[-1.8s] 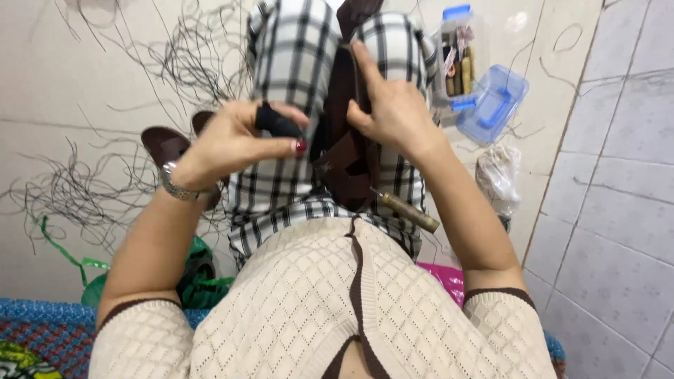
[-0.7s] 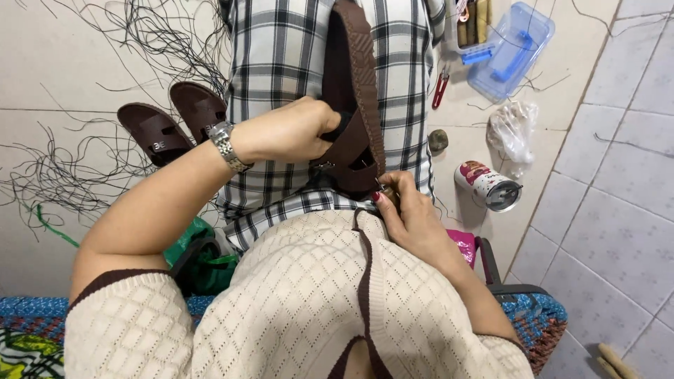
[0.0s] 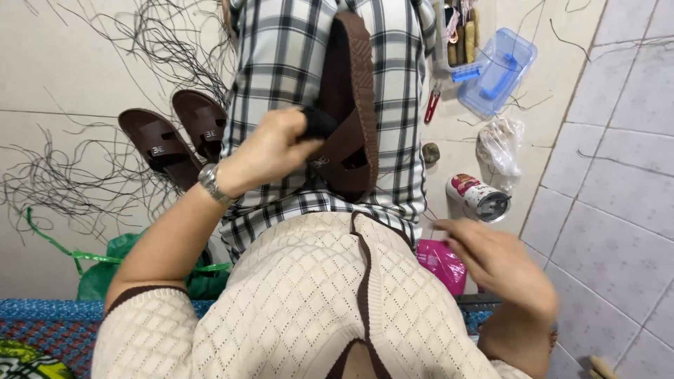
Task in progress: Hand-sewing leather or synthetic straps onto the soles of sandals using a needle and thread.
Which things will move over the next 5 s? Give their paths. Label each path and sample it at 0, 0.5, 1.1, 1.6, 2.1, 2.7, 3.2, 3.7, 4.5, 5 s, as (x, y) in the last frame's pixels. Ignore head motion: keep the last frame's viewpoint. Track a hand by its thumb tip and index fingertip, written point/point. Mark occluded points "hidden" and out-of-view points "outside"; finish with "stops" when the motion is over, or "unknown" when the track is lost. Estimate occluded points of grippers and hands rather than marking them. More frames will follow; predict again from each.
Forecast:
wooden-handled sewing awl: (444, 231) (451, 171) (432, 189) (547, 171) (620, 188) (468, 187) hidden hidden hidden (395, 196)
black sewing thread: (413, 208) (400, 178) (397, 175) (418, 173) (303, 160) (287, 168) (288, 167) (296, 190) hidden hidden
left hand: (322, 143)/(317, 138) (289, 116)/(294, 106) (281, 132)/(285, 120) (214, 100)/(204, 98) (269, 163)/(279, 152) (265, 173)/(228, 185) (258, 174)/(231, 189) (261, 197)/(255, 205) (332, 164)/(315, 146) (361, 165)/(320, 156)
right hand: (447, 235)/(435, 219) (434, 161)/(433, 157) (430, 172)/(413, 172) (535, 161)/(540, 153) (598, 188)/(611, 185) (469, 181)/(471, 156) unknown

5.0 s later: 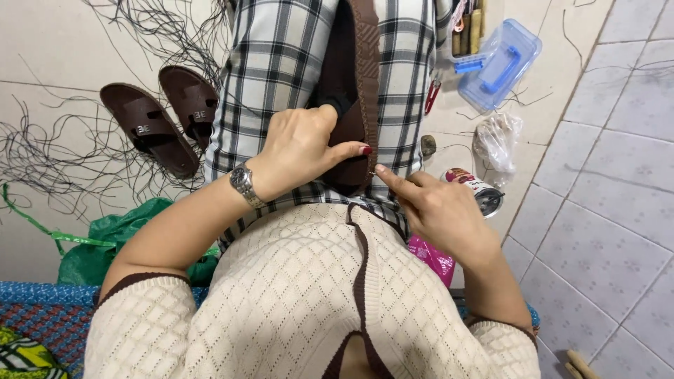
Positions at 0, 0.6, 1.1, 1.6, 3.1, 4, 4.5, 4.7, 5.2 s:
brown slide sandal: (354, 93) (348, 88) (346, 94) (346, 85) (342, 117) (344, 107) (360, 94) (356, 97) (345, 97)
wooden-handled sewing awl: (394, 185) (400, 182) (393, 183) (393, 181) (402, 193) (384, 202) (390, 186) (389, 185) (424, 212)
black sewing thread: hidden hidden hidden hidden (325, 105) hidden hidden hidden (388, 192)
left hand: (360, 151)/(319, 140) (359, 124)/(320, 122) (358, 131)/(319, 120) (359, 128)/(321, 117) (311, 111)/(320, 99) (298, 105)/(277, 112) (327, 138)/(319, 143) (316, 142)/(312, 149) (274, 110)/(277, 106)
right hand: (402, 193)/(376, 172) (399, 187)/(376, 162) (378, 185)/(365, 166) (377, 180)/(367, 164) (350, 94)/(341, 56) (374, 198)/(373, 177) (382, 190)/(382, 171) (387, 193)/(386, 172) (425, 220)/(410, 196)

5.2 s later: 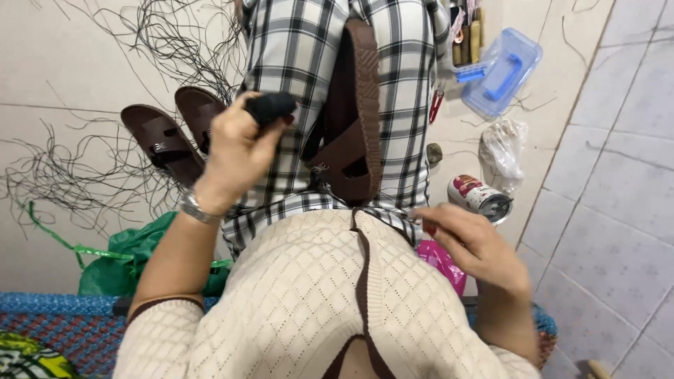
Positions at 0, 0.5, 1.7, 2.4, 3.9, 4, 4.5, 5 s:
wooden-handled sewing awl: (430, 224) (442, 228) hidden (438, 180) (410, 202) (405, 200) (388, 194) (413, 235)
black sewing thread: (394, 205) (393, 205) hidden (399, 191) hidden hidden hidden (332, 172)
left hand: (285, 128)/(288, 124) (294, 128)/(300, 119) (261, 131)/(247, 141) (313, 176)/(321, 135) (360, 190)/(339, 190) (360, 189)/(339, 188) (278, 167)/(265, 162) (312, 176)/(324, 163)
right hand: (432, 233)/(416, 209) (434, 235)/(417, 226) outside (410, 173)/(410, 177) (414, 215)/(386, 185) (409, 211)/(385, 185) (404, 213)/(383, 188) (354, 175)/(347, 152)

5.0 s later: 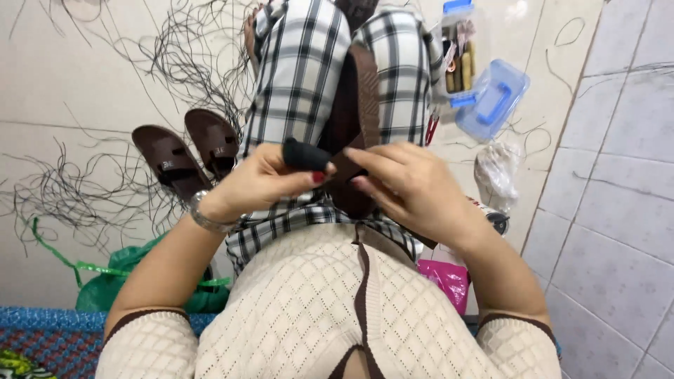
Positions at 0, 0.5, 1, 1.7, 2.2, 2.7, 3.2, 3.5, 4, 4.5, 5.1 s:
brown slide sandal: (353, 128) (353, 128) (365, 122) (360, 116) stops
wooden-handled sewing awl: (415, 233) (390, 203) (398, 206) (449, 174) (440, 184) (432, 195) (424, 206) (408, 205) (418, 197) (419, 196) (410, 200)
black sewing thread: (337, 175) hidden hidden (408, 173) (402, 181) (396, 188) (390, 196) (301, 197) hidden hidden hidden
left hand: (317, 180)/(328, 167) (322, 131)/(307, 136) (327, 164)/(321, 173) (298, 123)/(298, 123) (181, 83)/(179, 59) (300, 165)/(306, 147) (327, 167)/(328, 132) (275, 209)/(245, 224) (305, 125)/(283, 139) (359, 155)/(334, 150) (365, 156)/(325, 160)
right hand: (358, 177)/(352, 155) (386, 215)/(387, 195) (408, 227)/(396, 192) (437, 164)/(439, 162) (577, 143)/(584, 152) (656, 215)/(656, 210) (397, 200)/(399, 197) (383, 193)/(383, 199) (409, 206)/(390, 183) (416, 202)/(387, 185) (411, 207)/(389, 191)

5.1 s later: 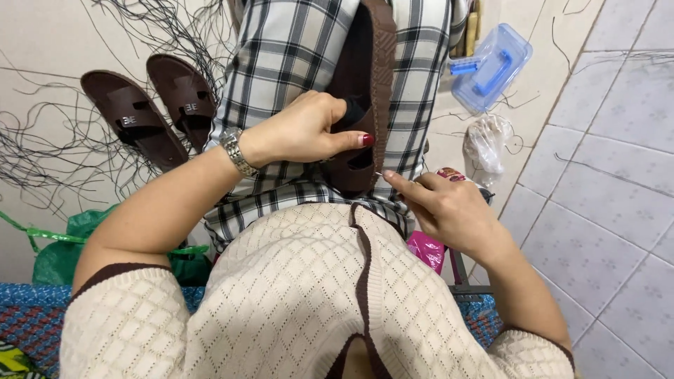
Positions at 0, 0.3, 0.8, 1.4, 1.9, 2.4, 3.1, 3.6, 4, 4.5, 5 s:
brown slide sandal: (363, 95) (361, 92) (361, 87) (451, 164) (446, 166) (348, 89) (361, 94) stops
wooden-handled sewing awl: (411, 187) (393, 186) (415, 183) hidden hidden (419, 173) (402, 181) (391, 186) (461, 214) (449, 214) (442, 208)
black sewing thread: hidden hidden hidden hidden hidden hidden hidden hidden (410, 189) (397, 185) (360, 181)
left hand: (366, 138)/(322, 139) (363, 138)/(318, 135) (356, 128)/(319, 133) (339, 205)/(331, 193) (329, 222)/(308, 215) (303, 73)/(291, 80) (319, 117)/(325, 107) (332, 147)/(317, 151) (323, 144)/(336, 139) (308, 120)/(308, 122) (243, 115)/(245, 114)
right hand: (410, 194)/(388, 176) (390, 193)/(372, 176) (428, 172)/(413, 193) (470, 177)/(559, 141) (473, 173)/(559, 144) (371, 50)/outside (370, 142)/(373, 134) (381, 193)/(379, 171) (481, 242)/(464, 203) (417, 228)/(413, 227) (497, 148)/(508, 139)

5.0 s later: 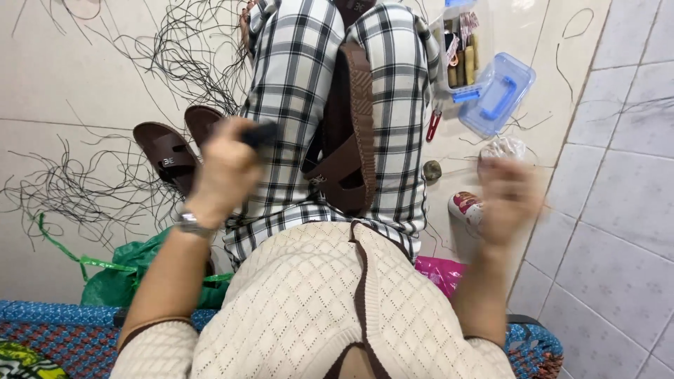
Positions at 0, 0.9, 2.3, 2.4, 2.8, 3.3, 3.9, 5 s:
brown slide sandal: (348, 131) (348, 131) (353, 126) (353, 124) (357, 126) (354, 130) (349, 146) (352, 134)
wooden-handled sewing awl: (432, 226) (423, 219) (412, 194) (407, 197) (402, 200) (396, 202) (405, 222) (381, 208)
black sewing thread: (355, 205) (300, 200) hidden hidden hidden hidden hidden hidden
left hand: (253, 153)/(255, 152) (269, 227)/(269, 223) (334, 164)/(327, 156) (350, 164)/(323, 167) (364, 162)/(328, 167) (361, 161)/(324, 161) (276, 137)/(263, 150) (325, 166)/(319, 169)
right hand: (489, 169)/(497, 161) (394, 226)/(394, 221) (407, 205)/(381, 193) (411, 205)/(380, 187) (406, 216)/(381, 190) (397, 214)/(379, 200) (352, 124)/(368, 59) (377, 217)/(373, 203)

